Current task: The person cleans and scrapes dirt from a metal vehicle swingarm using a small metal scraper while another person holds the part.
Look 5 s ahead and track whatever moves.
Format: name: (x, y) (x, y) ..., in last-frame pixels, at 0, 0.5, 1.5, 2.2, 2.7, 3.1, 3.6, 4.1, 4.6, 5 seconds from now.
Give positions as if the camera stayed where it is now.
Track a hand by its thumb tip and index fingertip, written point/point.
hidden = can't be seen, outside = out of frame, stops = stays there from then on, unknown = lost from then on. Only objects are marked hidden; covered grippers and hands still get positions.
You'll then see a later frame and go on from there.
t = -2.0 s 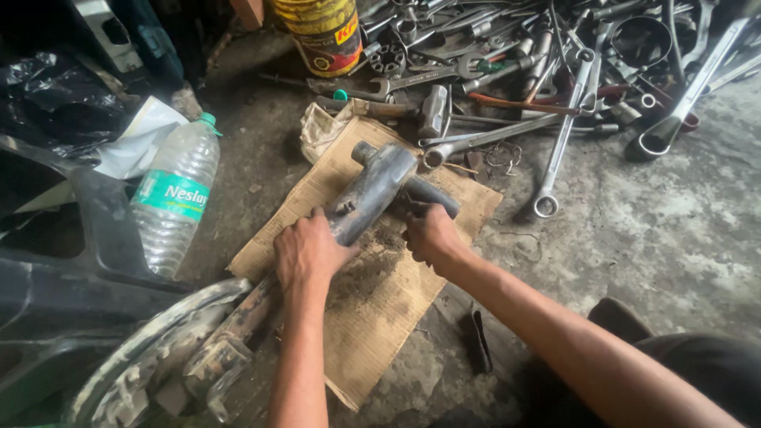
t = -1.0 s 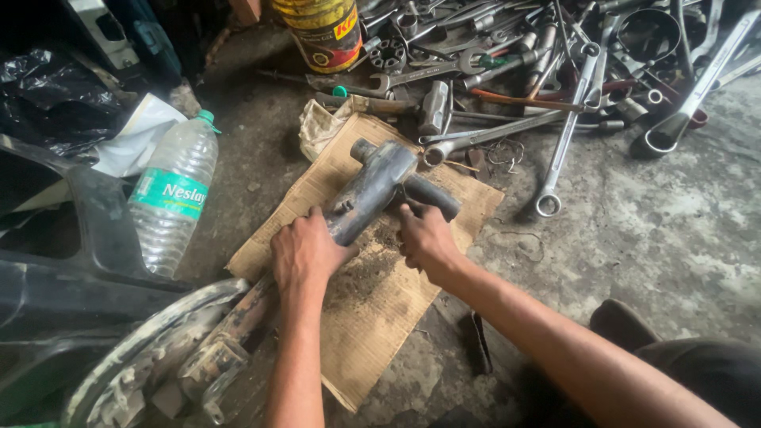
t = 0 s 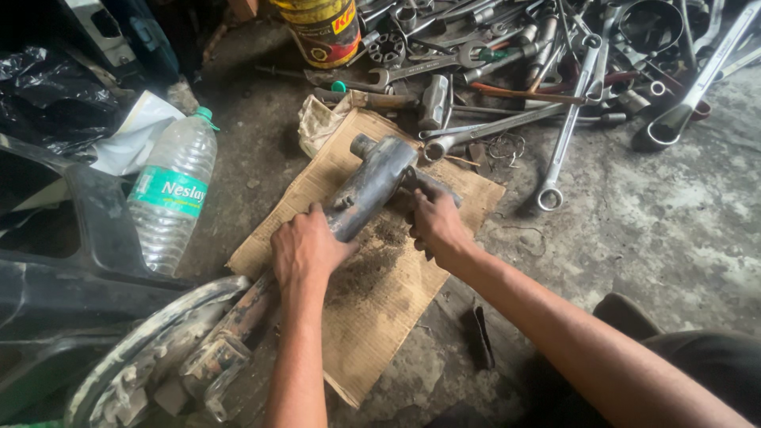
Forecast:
right hand: (418, 194)/(413, 184) (413, 199)/(407, 188) (410, 207)/(405, 203) (424, 192)/(428, 188) (437, 185)/(438, 193) (436, 199)/(436, 199) (435, 184)/(434, 185) (431, 192)/(430, 195) stops

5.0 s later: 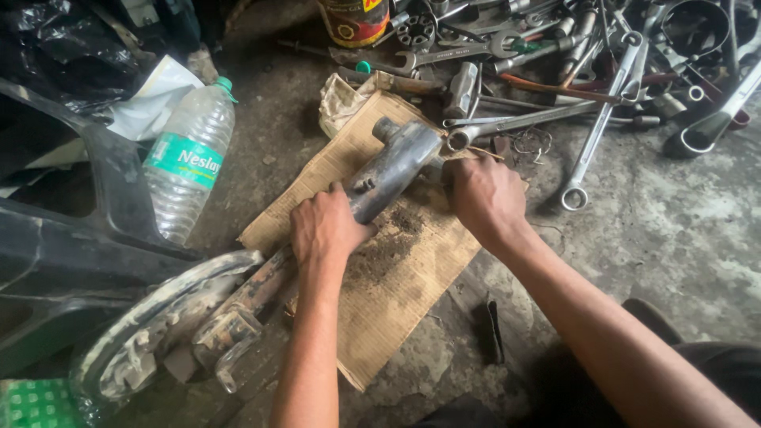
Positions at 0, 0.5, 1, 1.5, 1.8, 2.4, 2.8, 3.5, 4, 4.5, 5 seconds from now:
metal swingarm with round brake plate: (296, 250) (296, 254) (296, 255) (295, 255) (298, 254) (299, 251) (288, 244) (321, 256) (313, 240) stops
flat metal scraper blade: hidden hidden hidden hidden (476, 162) (464, 165) (473, 174) (492, 96) (492, 95) (458, 151) (497, 230)
left hand: (369, 229)/(339, 202) (371, 230)/(337, 202) (368, 231)/(336, 210) (369, 229)/(338, 209) (365, 226)/(338, 214) (343, 215)/(336, 196) (362, 248)/(329, 207) (399, 249)/(360, 205) (385, 232)/(349, 194) (393, 230)/(355, 200) (397, 226)/(347, 183)
right hand: (455, 178)/(452, 182) (456, 198)/(466, 188) (464, 197)/(476, 204) (499, 169)/(512, 171) (467, 188)/(497, 171) (453, 211)/(478, 190) (478, 229)/(504, 208) (463, 157)/(513, 147) (510, 125)/(505, 97) (497, 161)/(487, 166) (522, 221)/(544, 228)

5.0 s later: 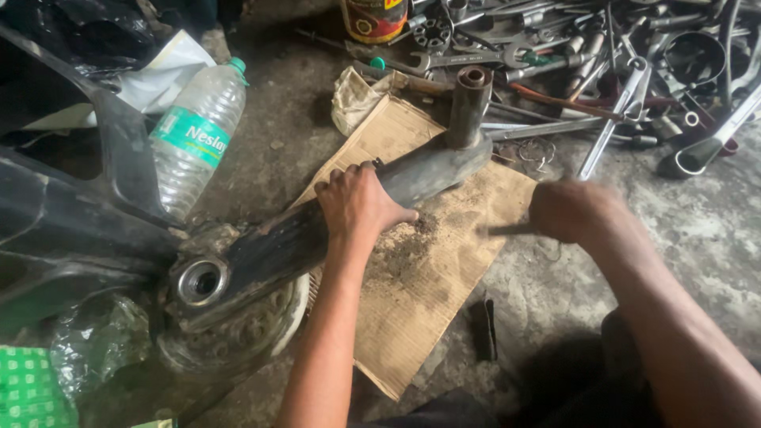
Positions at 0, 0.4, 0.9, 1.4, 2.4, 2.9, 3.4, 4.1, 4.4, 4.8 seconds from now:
flat metal scraper blade: (511, 229) (527, 250) (520, 252) stops
dark strip of sandpaper: (489, 329) (487, 330) (456, 178) (468, 150) (442, 142) (444, 146) (440, 146) (436, 144) (439, 145) (442, 131)
left hand: (414, 216)/(367, 169) (414, 213)/(370, 175) (398, 203)/(376, 164) (428, 170)/(444, 151) (441, 192)/(434, 128) (442, 189)/(433, 133) (445, 178)/(423, 128) (406, 166)/(415, 127) (405, 162)/(405, 145) (428, 179)/(412, 146)
right hand: (534, 224)/(555, 232) (477, 290)/(487, 289) (464, 186)/(477, 186) (459, 161)/(466, 156) (468, 157)/(462, 159) (460, 165)/(453, 145) (464, 174)/(442, 136) (467, 168)/(446, 127) (470, 171)/(451, 137) (471, 163)/(439, 123)

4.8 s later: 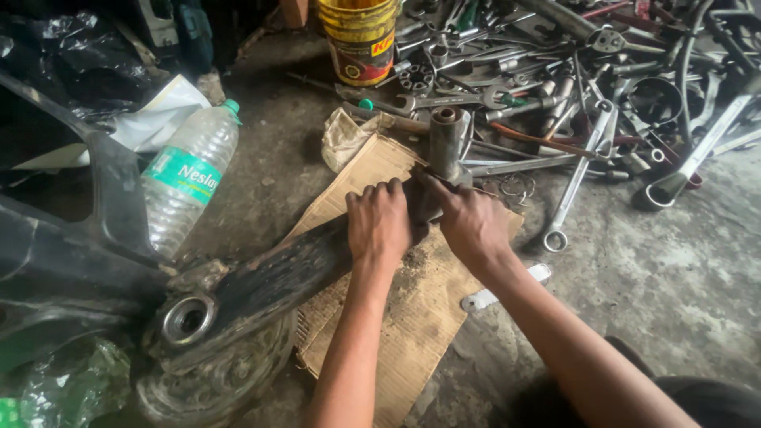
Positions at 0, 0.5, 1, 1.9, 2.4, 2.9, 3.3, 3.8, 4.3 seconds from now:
dark strip of sandpaper: (419, 184) (424, 188) (422, 187) (531, 155) (491, 174) (489, 181) (487, 178) (486, 183) (478, 187)
left hand: (410, 217)/(394, 186) (400, 214)/(395, 191) (400, 219)/(393, 192) (427, 225)/(394, 190) (424, 225)/(392, 190) (420, 226)/(402, 189) (424, 227)/(403, 186) stops
right hand: (451, 202)/(419, 166) (458, 204)/(428, 177) (449, 208)/(435, 178) (524, 157)/(520, 155) (476, 169)/(477, 171) (472, 180)/(469, 181) (472, 175)/(473, 174) stops

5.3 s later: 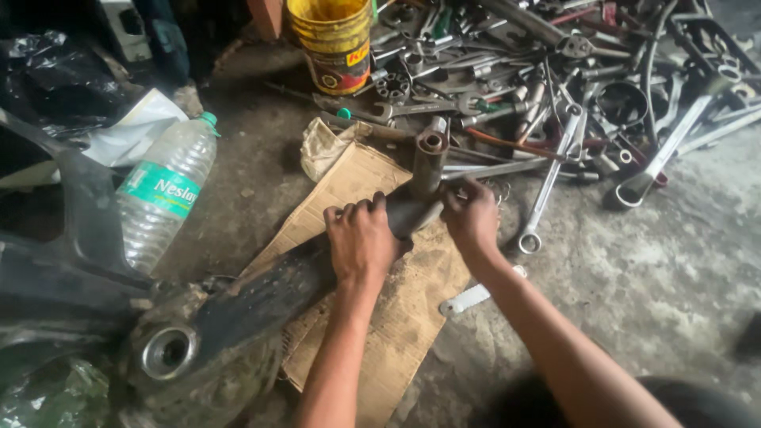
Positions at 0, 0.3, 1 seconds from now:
left hand: (403, 240)/(378, 199) (405, 236)/(381, 203) (389, 229)/(375, 198)

